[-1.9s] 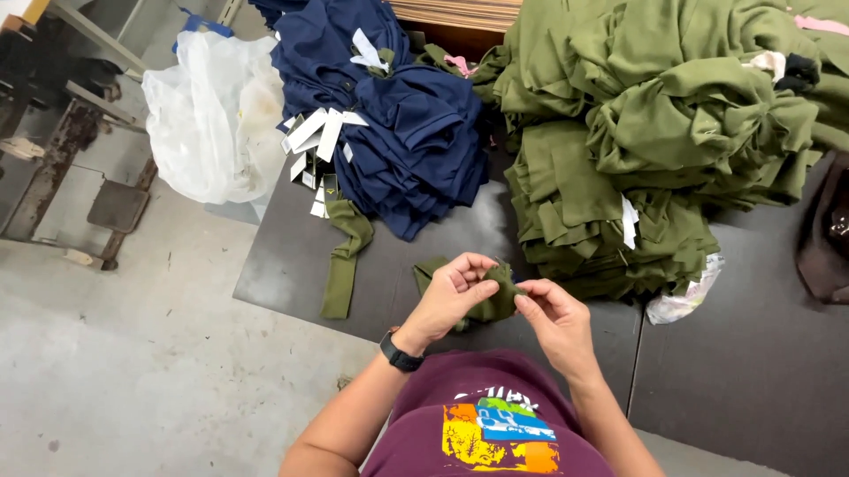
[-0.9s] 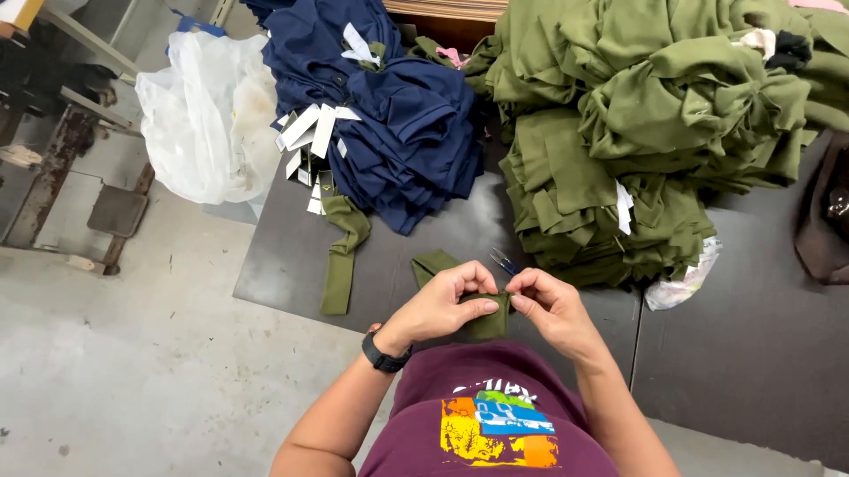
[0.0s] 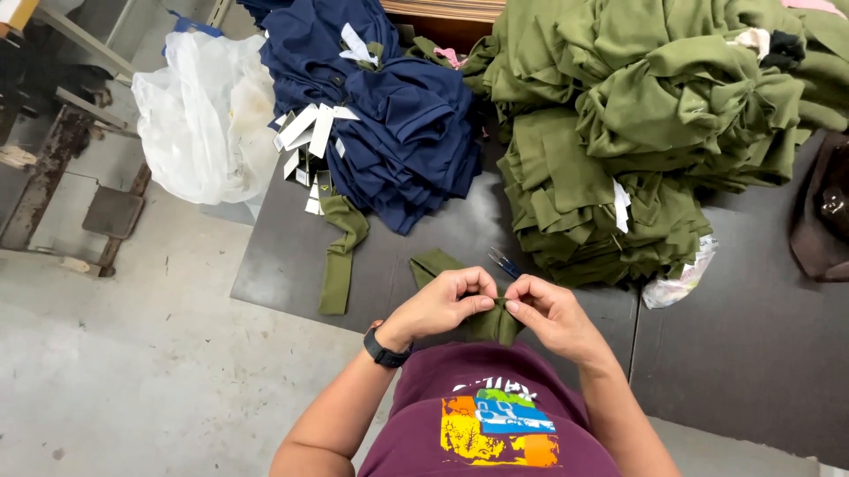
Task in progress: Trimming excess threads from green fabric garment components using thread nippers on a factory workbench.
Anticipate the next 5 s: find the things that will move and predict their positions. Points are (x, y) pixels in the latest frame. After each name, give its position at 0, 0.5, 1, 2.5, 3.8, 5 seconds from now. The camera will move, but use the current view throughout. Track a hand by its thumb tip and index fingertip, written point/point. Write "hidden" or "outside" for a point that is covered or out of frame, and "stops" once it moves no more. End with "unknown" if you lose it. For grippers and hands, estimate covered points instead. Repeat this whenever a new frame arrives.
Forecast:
olive green fabric strip: (486, 319) (486, 319) (485, 320) (478, 299) stops
left hand: (494, 303)/(495, 301) (502, 318)/(497, 304) (501, 313)/(499, 303) (494, 299)/(498, 297) (492, 289)/(489, 289) (477, 275)/(477, 275)
right hand: (510, 304)/(507, 309) (508, 301)/(504, 305) (518, 308)/(512, 299) (509, 297)/(506, 297) (512, 294)/(497, 287) (498, 291)/(499, 282)

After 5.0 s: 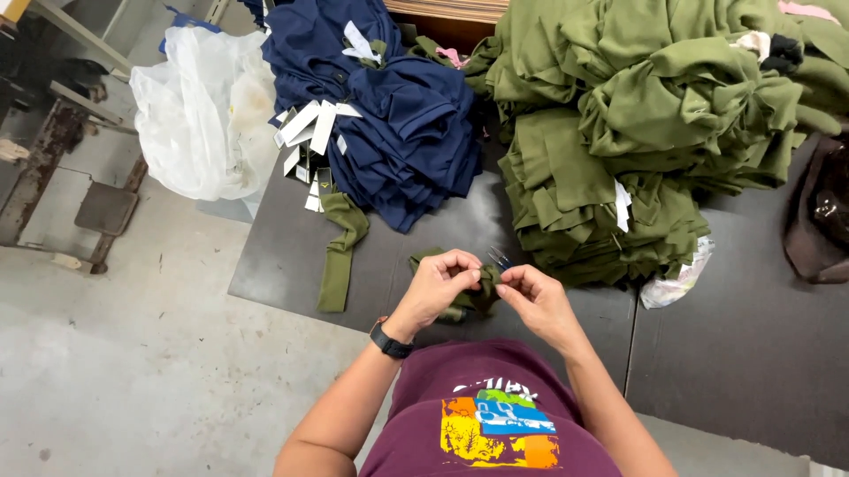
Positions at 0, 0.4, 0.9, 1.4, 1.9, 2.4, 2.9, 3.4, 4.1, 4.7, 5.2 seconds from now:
right hand: (501, 289)/(502, 280) (497, 294)/(493, 288) (490, 287)/(497, 288) (500, 274)/(502, 277) (508, 269)/(503, 270) (505, 282)/(501, 278) (497, 275)/(501, 265) (505, 275)/(499, 270) (506, 279)/(503, 277) (498, 287)/(495, 281) (496, 301)/(498, 286)

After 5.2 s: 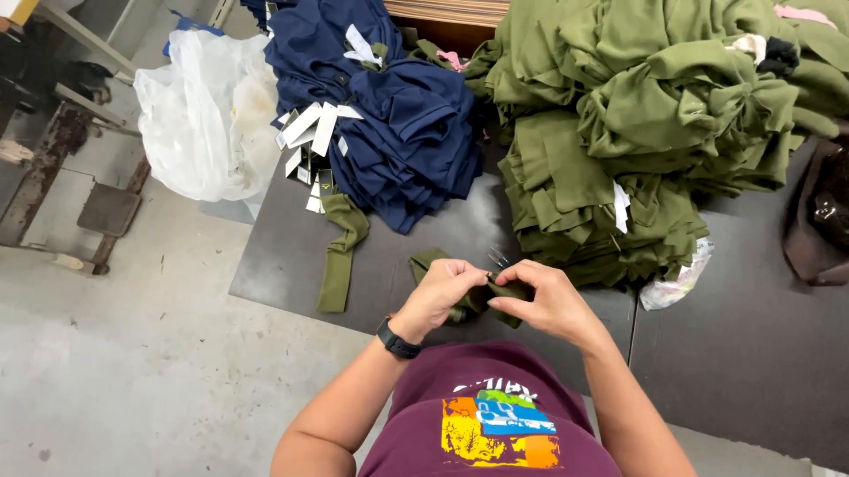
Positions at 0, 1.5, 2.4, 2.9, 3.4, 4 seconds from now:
olive green fabric strip: (483, 295) (487, 298) (499, 318) (502, 320) (505, 315) (494, 311)
left hand: (491, 274)/(483, 283) (493, 290)/(495, 289) (508, 295)/(506, 301) (507, 311)/(507, 304) (501, 301)/(501, 303) (503, 299)/(501, 300)
right hand: (495, 299)/(497, 284) (507, 288)/(503, 288) (520, 307)/(519, 307) (518, 308)/(514, 310) (513, 303)/(511, 305) (506, 299)/(510, 300)

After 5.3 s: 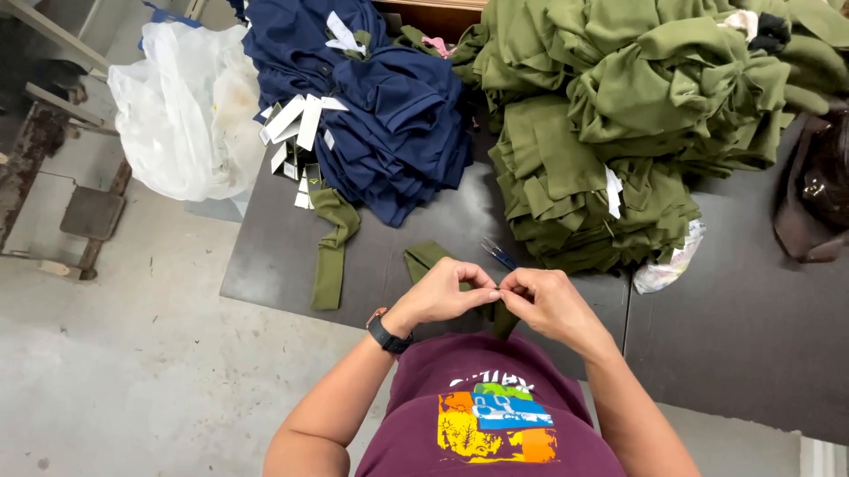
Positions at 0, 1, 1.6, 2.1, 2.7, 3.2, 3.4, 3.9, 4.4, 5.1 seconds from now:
left hand: (494, 298)/(495, 295) (489, 279)/(493, 276) (487, 283)/(493, 279) (490, 287)/(495, 281) (487, 286)/(494, 282) (488, 282)/(494, 273) (490, 277)/(496, 269) (504, 275)/(497, 265) (498, 269)/(498, 266) (499, 275)/(500, 276)
right hand: (501, 295)/(503, 300) (505, 290)/(503, 286) (495, 286)/(497, 281) (502, 287)/(501, 290) (504, 289)/(496, 290) (503, 284)/(495, 283) (503, 282)/(494, 280) (507, 283)/(498, 279) (505, 289)/(494, 280) (507, 279)/(503, 276)

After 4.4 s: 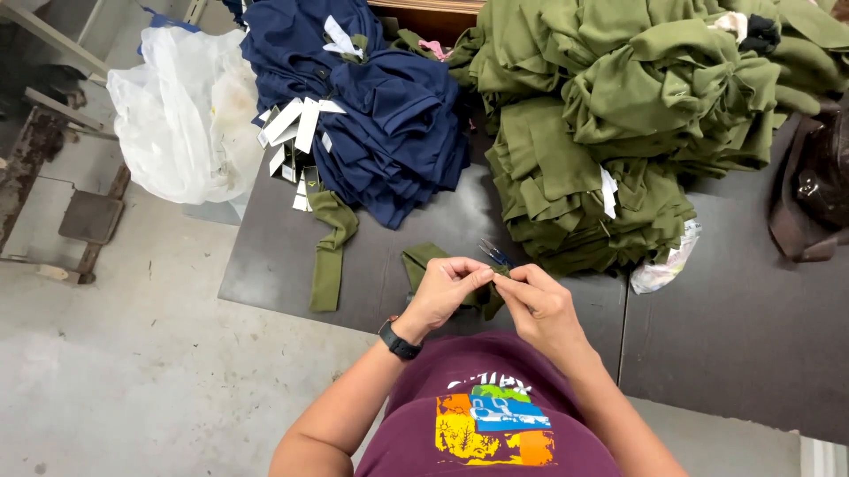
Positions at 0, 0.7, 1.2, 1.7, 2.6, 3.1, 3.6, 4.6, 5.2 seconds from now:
olive green fabric strip: (478, 295) (478, 296) (474, 304) (471, 295) (467, 295) (452, 278) stops
left hand: (495, 269)/(494, 266) (495, 274)/(496, 276) (495, 288)/(497, 295) (491, 286)/(495, 292) (487, 281)/(489, 287) (490, 287)/(492, 291) (498, 297)/(500, 296) (488, 282)/(486, 293) (499, 281)/(500, 287)
right hand: (501, 288)/(490, 280) (504, 279)/(499, 276) (508, 296)/(502, 289) (502, 298)/(500, 297) (499, 287)/(494, 290) (501, 294)/(500, 301) (507, 300)/(507, 302) (626, 294)/(625, 300) (634, 295)/(630, 299)

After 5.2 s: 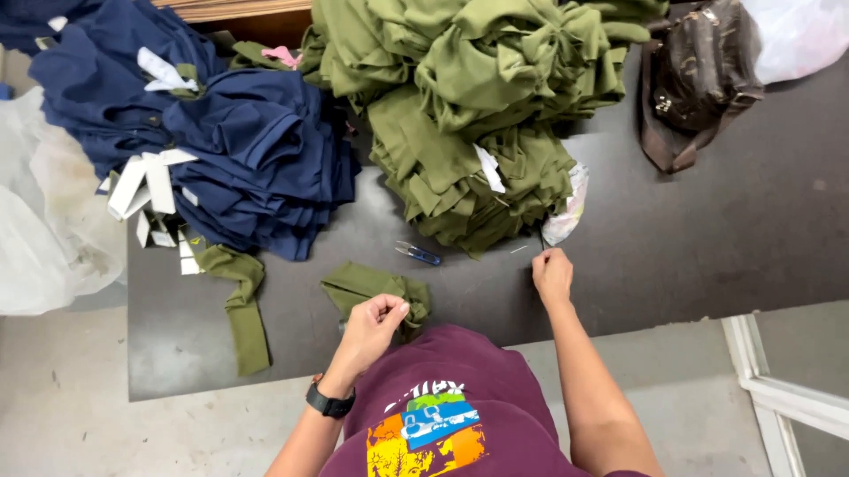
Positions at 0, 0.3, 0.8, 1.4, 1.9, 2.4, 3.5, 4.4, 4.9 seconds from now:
thin metal needle: (519, 249) (519, 249) (513, 239) (470, 267) (395, 317) (400, 322) (406, 311) (409, 334) (408, 328)
left hand: (405, 305)/(409, 309) (411, 306)/(414, 310) (399, 305)/(402, 315) (393, 288)/(398, 288) (387, 301)/(392, 305) (394, 307)/(398, 310) stops
right hand: (545, 256)/(543, 260) (533, 253)/(532, 250) (524, 249)/(518, 251) (507, 263)/(505, 261) (406, 324)/(398, 317) (413, 328)/(404, 321) (416, 314)/(413, 313) (416, 336)/(410, 335) (419, 331)/(409, 326)

